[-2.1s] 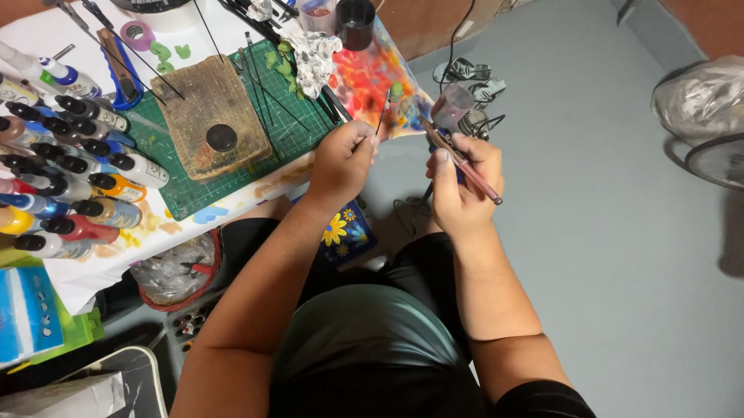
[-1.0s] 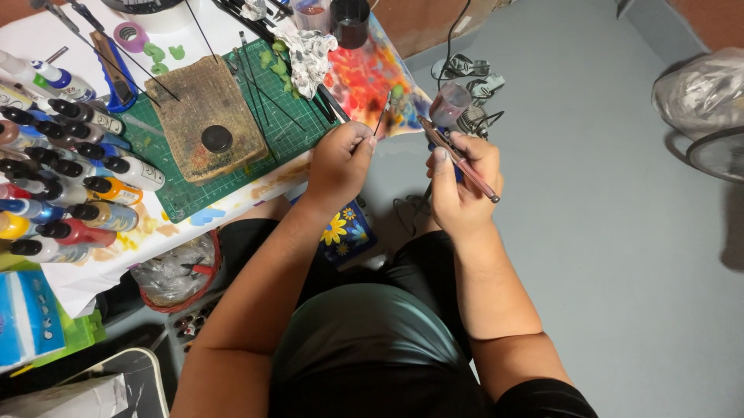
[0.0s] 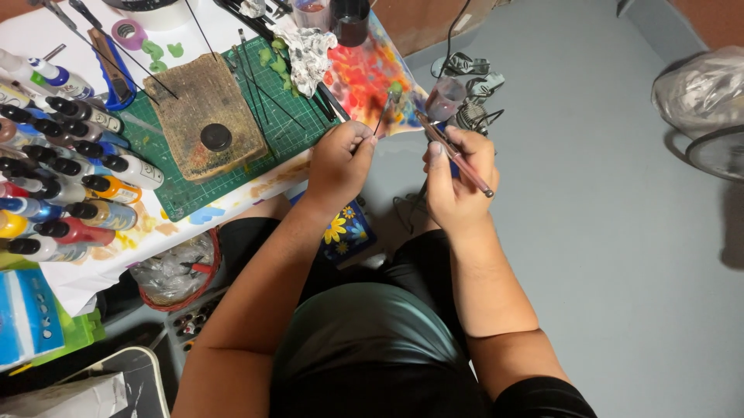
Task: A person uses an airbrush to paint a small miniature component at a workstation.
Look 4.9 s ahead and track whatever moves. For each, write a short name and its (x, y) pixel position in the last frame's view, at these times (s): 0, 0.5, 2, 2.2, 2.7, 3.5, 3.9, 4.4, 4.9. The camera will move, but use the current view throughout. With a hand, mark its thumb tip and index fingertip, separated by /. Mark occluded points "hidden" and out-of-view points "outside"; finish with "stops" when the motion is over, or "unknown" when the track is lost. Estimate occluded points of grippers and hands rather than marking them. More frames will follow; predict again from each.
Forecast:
airbrush with red handle and paint cup: (451, 151) (466, 141) (464, 139) (462, 140) (457, 146) stops
right hand: (440, 145)/(451, 134) (456, 137)/(464, 126) (452, 135)/(461, 123) (451, 135)/(460, 126) (447, 141)/(456, 132) (450, 142)/(458, 133) (445, 143)/(456, 134) (451, 142)/(460, 133) (452, 142)/(461, 133)

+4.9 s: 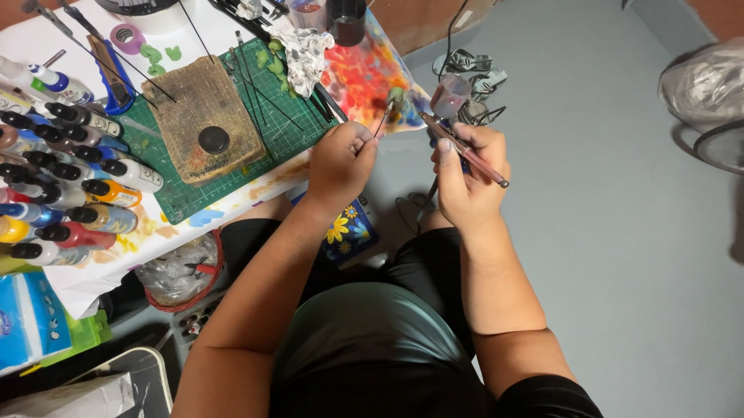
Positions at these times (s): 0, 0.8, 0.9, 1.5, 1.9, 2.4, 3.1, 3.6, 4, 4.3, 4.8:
airbrush with red handle and paint cup: (458, 145) (471, 139) (467, 142) (466, 146) (459, 149) (480, 141) (479, 141) (486, 139) (482, 138) (485, 138) (489, 146)
right hand: (449, 140)/(458, 131) (461, 136)/(470, 125) (457, 139)/(466, 129) (457, 142)/(465, 133) (447, 144)/(457, 136) (469, 138)/(475, 121) (467, 139)/(476, 126) (473, 136)/(484, 123) (469, 136)/(479, 125) (470, 135)/(479, 124) (477, 141)/(487, 124)

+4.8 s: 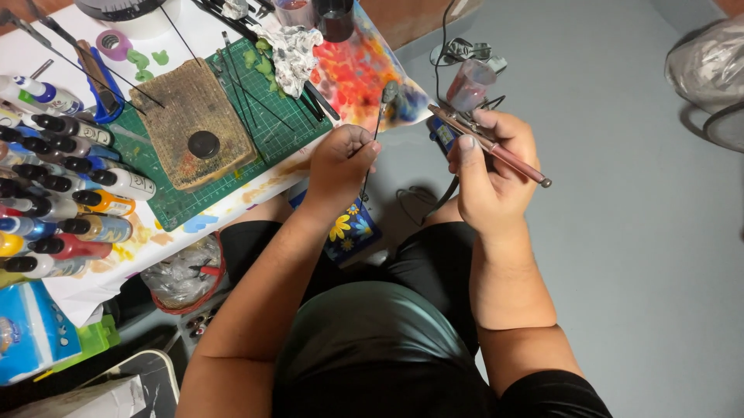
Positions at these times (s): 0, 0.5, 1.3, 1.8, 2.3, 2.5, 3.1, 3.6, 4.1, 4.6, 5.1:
airbrush with red handle and paint cup: (482, 140) (472, 149) (473, 148) (466, 151) (467, 150) (460, 152) (460, 152) (453, 153) (450, 151) (447, 149) (441, 152)
right hand: (470, 136)/(479, 118) (457, 143)/(470, 132) (459, 143)/(469, 127) (453, 145)/(463, 136) (454, 145)/(465, 135) (447, 146)/(459, 136) (449, 146)/(458, 135) (440, 149)/(452, 139) (439, 148)/(451, 137) (436, 145)/(448, 132) (426, 148)/(440, 137)

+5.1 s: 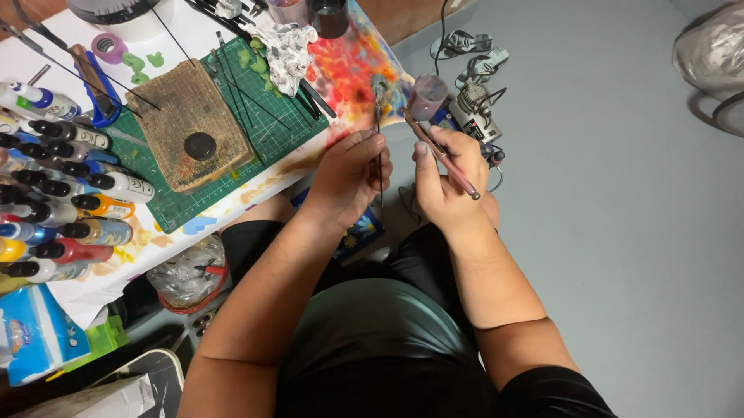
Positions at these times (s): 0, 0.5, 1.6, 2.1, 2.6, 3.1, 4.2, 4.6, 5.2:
airbrush with red handle and paint cup: (437, 149) (430, 146) (430, 149) (435, 159) (431, 163) (450, 151) (456, 156) (455, 157) (464, 160)
small grey miniature part on a thin black stick: (379, 118) (378, 120) (381, 123) (386, 123) (386, 123) (382, 121) (382, 128) (382, 129) (377, 135)
left hand: (381, 139)/(380, 146) (381, 141)/(382, 148) (384, 144)/(384, 150) (388, 148)/(392, 160) (387, 148)/(392, 158) (383, 147)/(387, 154) (375, 145)/(374, 149) (376, 144)/(370, 150) (371, 143)/(368, 145)
right hand: (422, 144)/(436, 133) (416, 141)/(429, 129) (414, 145)/(427, 133) (422, 151)/(433, 136) (413, 152)/(426, 142) (439, 145)/(448, 129) (442, 149)/(451, 139) (442, 151)/(451, 140) (448, 158)/(455, 143)

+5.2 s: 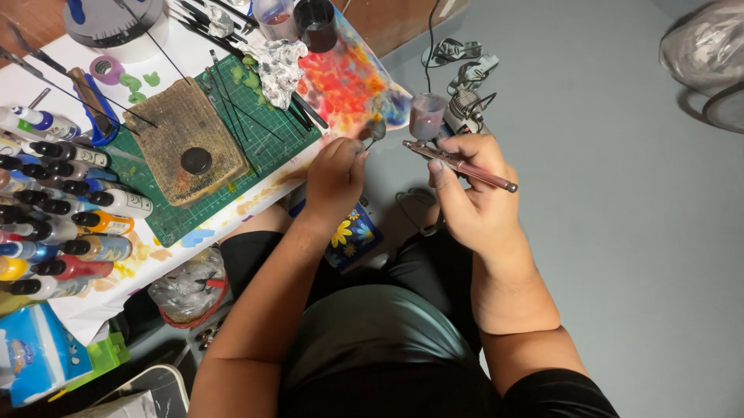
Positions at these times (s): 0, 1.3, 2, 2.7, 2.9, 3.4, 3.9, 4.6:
airbrush with red handle and paint cup: (453, 163) (451, 150) (454, 153) (475, 161) (475, 167) (472, 165) (471, 168) (467, 169)
small grey miniature part on a thin black stick: (370, 143) (370, 142) (369, 141) (282, 83) (141, 9) outside (110, 6) (107, 5)
left hand: (365, 151)/(361, 153) (361, 152)/(361, 154) (359, 152)/(359, 153) (288, 106)/(283, 104) (154, 51)/(161, 48) (122, 37)/(116, 24) (125, 41)/(118, 25) (127, 41)/(119, 25)
right hand: (438, 161)/(444, 147) (437, 149)/(445, 137) (440, 151)/(447, 139) (462, 160)/(473, 139) (459, 168)/(470, 152) (458, 168)/(468, 150) (456, 169)/(465, 153) (452, 171)/(462, 156)

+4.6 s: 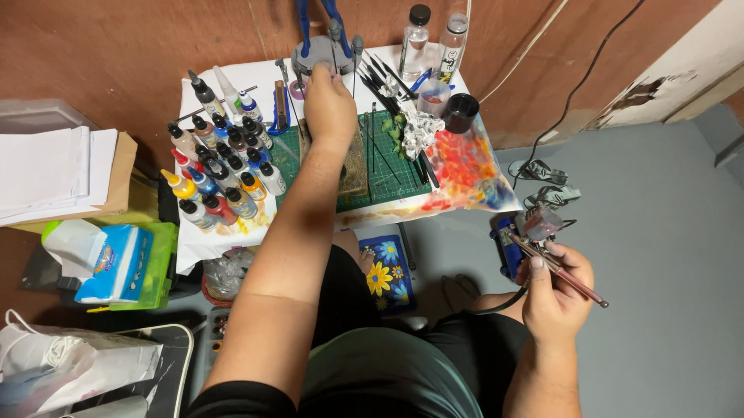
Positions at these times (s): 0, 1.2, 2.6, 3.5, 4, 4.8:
airbrush with red handle and paint cup: (552, 265) (550, 264) (532, 261) (531, 260) (530, 262) (536, 265)
small grey miniature part on a thin black stick: (334, 53) (335, 60) (414, 159) (433, 190) (347, 62) (331, 60)
left hand: (333, 78)/(331, 66) (334, 84)/(335, 78) (412, 186)/(416, 185) (435, 218)/(436, 217) (343, 77)/(342, 73) (332, 82)/(330, 78)
right hand: (537, 261)/(551, 251) (536, 261)/(548, 252) (520, 257)/(530, 245) (519, 257)/(529, 246) (519, 258)/(529, 247) (524, 261)/(534, 250)

